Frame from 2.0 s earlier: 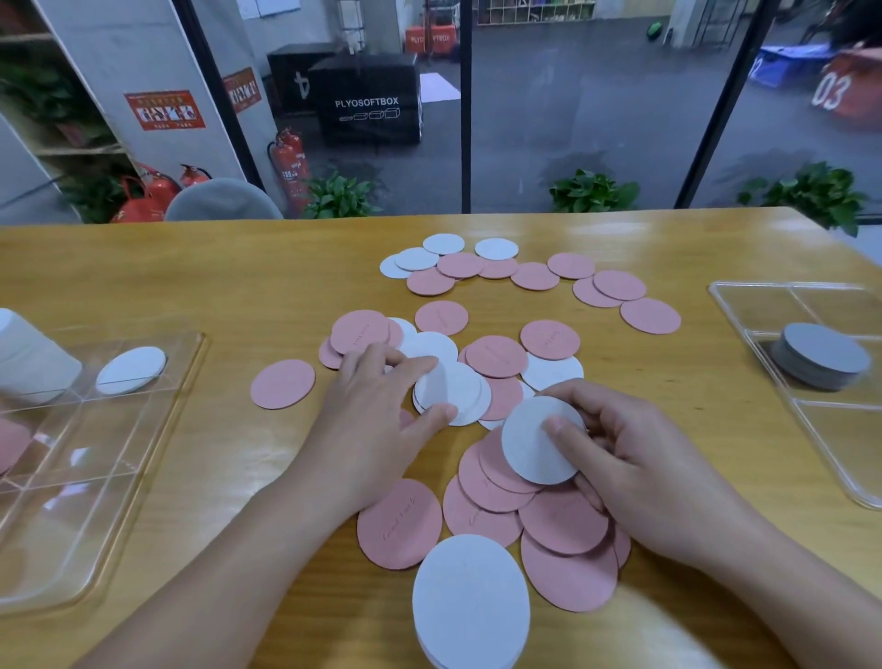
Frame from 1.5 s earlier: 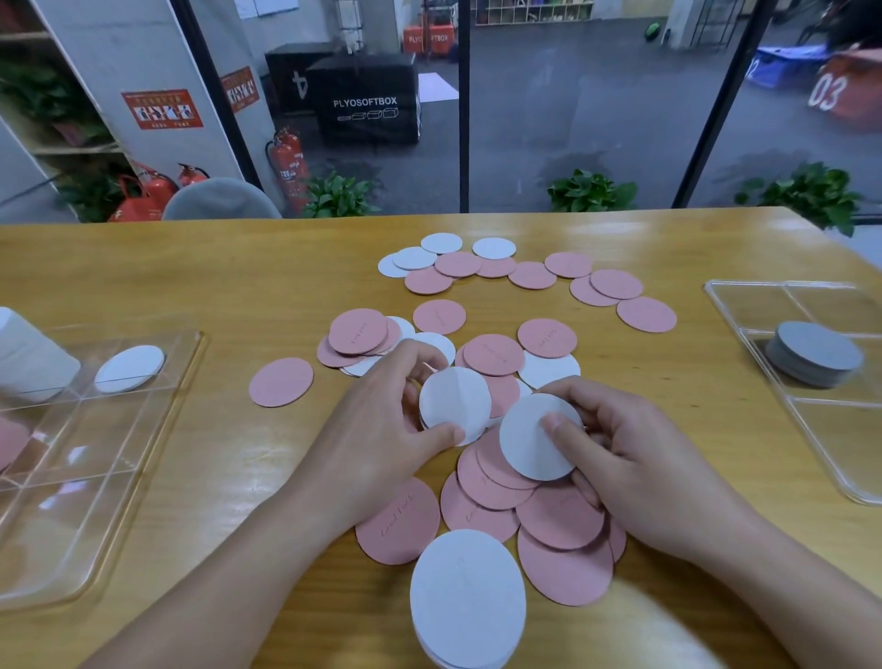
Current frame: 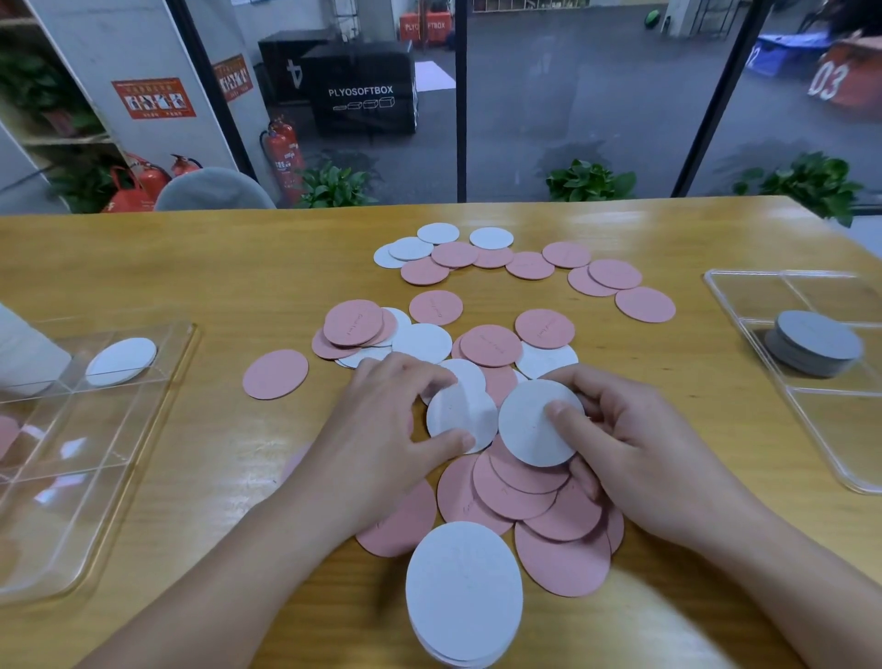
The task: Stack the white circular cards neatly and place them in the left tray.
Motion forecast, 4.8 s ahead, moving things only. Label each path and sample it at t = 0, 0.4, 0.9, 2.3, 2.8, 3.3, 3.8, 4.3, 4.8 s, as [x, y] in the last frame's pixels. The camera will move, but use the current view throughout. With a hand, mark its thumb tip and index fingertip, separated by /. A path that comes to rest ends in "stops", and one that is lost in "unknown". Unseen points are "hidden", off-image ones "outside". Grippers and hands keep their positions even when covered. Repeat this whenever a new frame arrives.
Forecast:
small bunch of white round cards: [539, 422] [544, 420] [533, 428] [531, 426] [532, 427] [528, 429] [553, 406] [553, 408] [565, 402]
white round card: [462, 418] [461, 412] [518, 427] hidden hidden hidden hidden hidden hidden
white round card: [422, 342] [422, 342] [422, 342] [422, 342] [427, 357] [429, 388] [469, 389] [499, 412] hidden
left hand: [471, 441]/[461, 392] [440, 384]/[446, 384] [449, 399]/[478, 390] [459, 404]/[486, 400] [423, 378]/[421, 388] [443, 390]/[427, 363] [430, 367]/[439, 378] [466, 406]/[468, 371] [456, 394]/[526, 349]
right hand: [564, 403]/[544, 412] [569, 399]/[549, 408] [557, 408]/[536, 417] [559, 407]/[532, 410] [557, 409]/[532, 411] [554, 409]/[525, 407] [580, 384]/[551, 387] [576, 387]/[550, 394] [592, 385]/[565, 388]

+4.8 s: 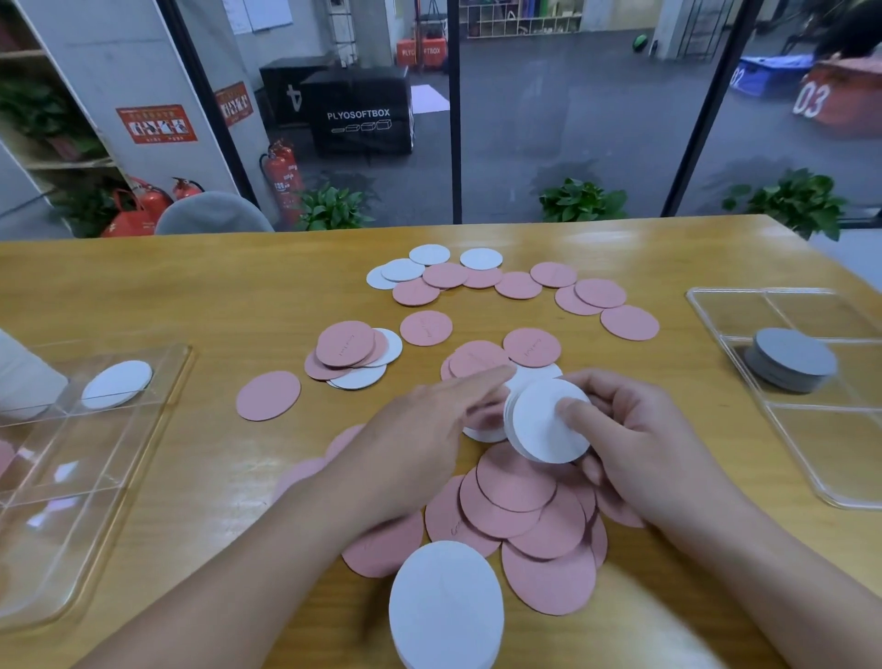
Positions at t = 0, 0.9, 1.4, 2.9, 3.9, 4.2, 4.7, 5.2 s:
tall stack of white round cards: [446, 607] [446, 607] [446, 607] [446, 607] [446, 607] [446, 607] [457, 606] [471, 579]
small bunch of white round cards: [549, 421] [548, 424] [550, 414] [544, 420] [445, 424] [447, 536] [449, 605] hidden
white round card: [485, 428] [474, 410] [494, 428] hidden hidden hidden hidden hidden
white round card: [535, 372] [535, 372] [535, 372] [478, 413] hidden hidden hidden hidden
pink round card: [478, 359] [423, 356] stops
left hand: [445, 414]/[512, 369] [472, 410]/[462, 385] [470, 413]/[471, 382] [445, 390]/[455, 391] [422, 445]/[412, 439] [397, 511]/[393, 533] [392, 566]/[406, 562] [382, 353]/[369, 313]
right hand: [574, 404]/[548, 407] [575, 405]/[548, 407] [574, 394]/[547, 397] [571, 405]/[553, 408] [471, 422]/[465, 407] [486, 504]/[479, 499] [487, 558]/[487, 564] [417, 391]/[416, 401]

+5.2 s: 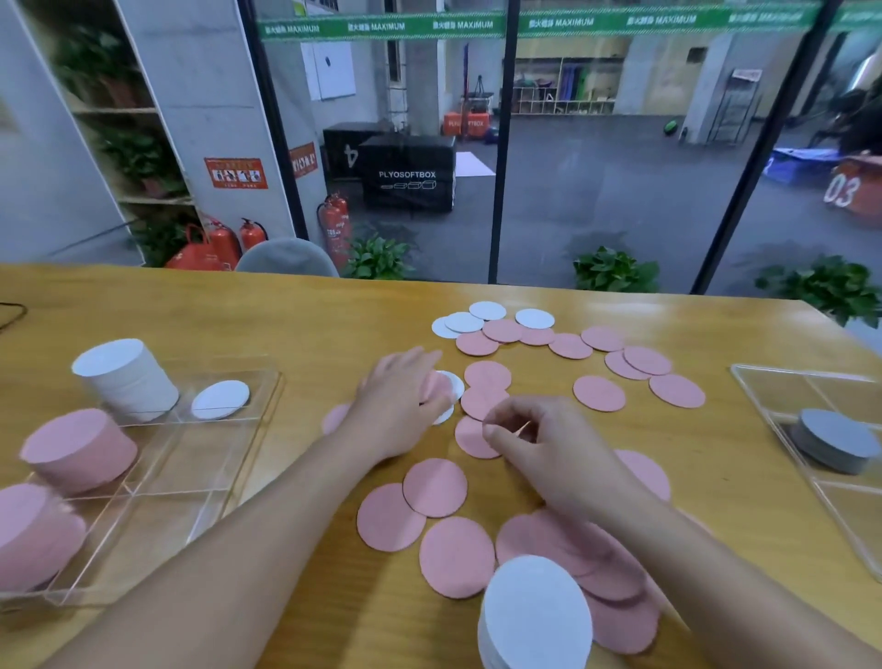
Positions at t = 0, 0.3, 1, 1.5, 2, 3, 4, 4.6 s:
small bunch of white round cards: [449, 386] [478, 410] [471, 415] [493, 422] [543, 458] [547, 439] stops
white round card: [441, 412] [446, 419] [463, 441] [463, 441] [465, 433] [491, 441] hidden hidden
white round card: hidden hidden hidden hidden hidden [481, 478] [485, 441] [492, 449]
pink round card: [427, 388] [461, 418] [422, 421] hidden hidden hidden hidden hidden
left hand: [451, 392]/[438, 356] [466, 421]/[480, 392] [448, 417]/[442, 395] [477, 412]/[471, 401] [474, 446]/[471, 405] [482, 411]/[487, 434] [464, 427]/[467, 423] [467, 435]/[468, 416]
right hand: [491, 428]/[490, 437] [500, 432]/[499, 436] [505, 446]/[505, 435] [513, 446]/[516, 411] [544, 453]/[545, 451] [550, 437]/[555, 444] stops

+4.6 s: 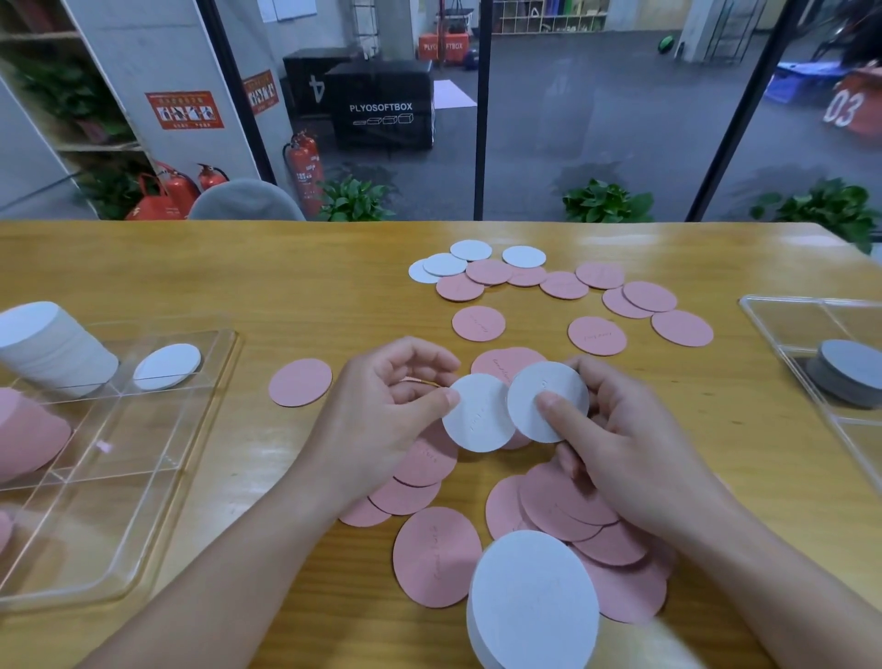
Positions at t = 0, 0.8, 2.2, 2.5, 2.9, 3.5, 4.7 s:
small bunch of white round cards: [547, 401] [526, 381] [539, 396] [544, 409] [541, 416] [549, 393] [542, 410]
white round card: [524, 257] [524, 257] [487, 335] [484, 346] [485, 344] [488, 384] hidden
white round card: [470, 250] [480, 246] [480, 307] stops
white round card: [444, 263] hidden hidden hidden hidden hidden [479, 350]
pink round card: [526, 276] [526, 276] [506, 358] [505, 378] stops
pink round card: [478, 323] [478, 323] [458, 384] hidden hidden hidden hidden
left hand: [451, 397]/[451, 375] [491, 261]/[490, 244] [475, 335]/[484, 311] [471, 348]/[479, 325] [477, 349]/[459, 338] [464, 357]/[460, 370] [447, 333]/[457, 348]
right hand: [552, 394]/[550, 404] [531, 377]/[519, 366] [543, 394]/[534, 386] [546, 408]/[539, 398] [541, 414]/[533, 405] [557, 390]/[557, 392] [548, 400]/[541, 403]

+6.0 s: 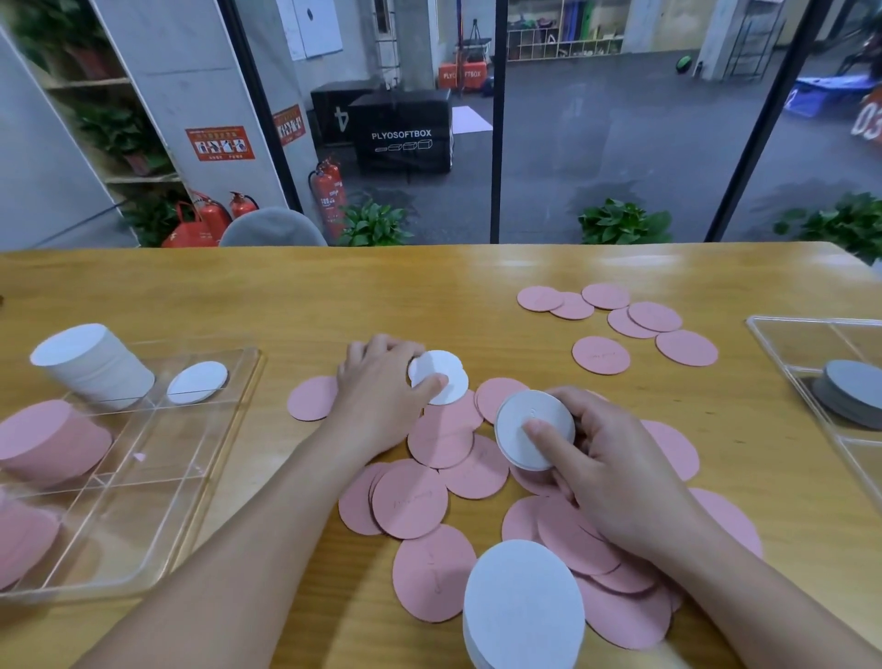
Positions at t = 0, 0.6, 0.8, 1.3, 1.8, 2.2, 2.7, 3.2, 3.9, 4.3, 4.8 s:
tall stack of white round cards: [524, 607] [524, 607] [524, 607] [524, 607] [524, 607] [524, 607] [524, 607] [524, 607] [524, 607] [527, 583] [529, 592]
small bunch of white round cards: [535, 429] [533, 430] [538, 428] [537, 425] [534, 430] [535, 432] [538, 428] [501, 441] [540, 557] hidden hidden
white round card: [453, 386] [453, 386] [456, 387] [460, 390] [464, 393] [452, 390] [476, 427] hidden hidden hidden hidden
white round card: [437, 374] [440, 376] [456, 389] [517, 428] hidden hidden hidden hidden hidden hidden hidden
left hand: [441, 374]/[426, 355] [426, 359]/[431, 367] [439, 363]/[444, 381] [488, 400]/[508, 414] [471, 402]/[458, 376] [429, 377]/[431, 386] [456, 420]/[460, 392] [468, 451]/[471, 443] [469, 504]/[472, 530] [505, 574]/[497, 596] [479, 598]/[501, 580]
right hand: [537, 421]/[532, 427] [539, 422]/[531, 430] [543, 419]/[537, 430] [544, 417]/[538, 416] [538, 422]/[529, 428] [540, 423]/[533, 430] [543, 418]/[535, 424] [503, 447]/[511, 450] [590, 509]/[593, 535] [552, 599]/outside [520, 664]/outside

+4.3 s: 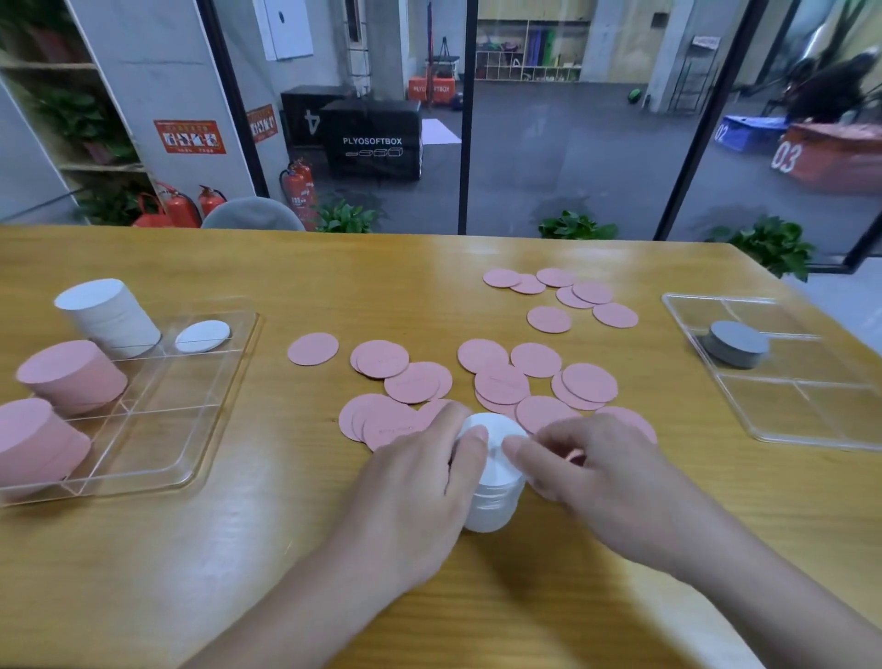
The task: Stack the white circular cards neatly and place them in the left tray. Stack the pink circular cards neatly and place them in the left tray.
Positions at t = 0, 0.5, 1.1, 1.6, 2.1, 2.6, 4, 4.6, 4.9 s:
tall stack of white round cards: [491, 469] [492, 468] [484, 487] [492, 508] [449, 470] [401, 428] [185, 308] stops
pile of pink round cards: [496, 390] [496, 390] [496, 390] [496, 390] [496, 390] [496, 390] [496, 390] [470, 390] [498, 374]
left hand: [477, 427]/[470, 453] [459, 438]/[473, 439] [462, 473]/[461, 417] [488, 564]/[450, 428] unknown
right hand: [508, 437]/[555, 489] [486, 471]/[511, 501] [484, 526]/[493, 456] [481, 578]/[511, 437] unknown

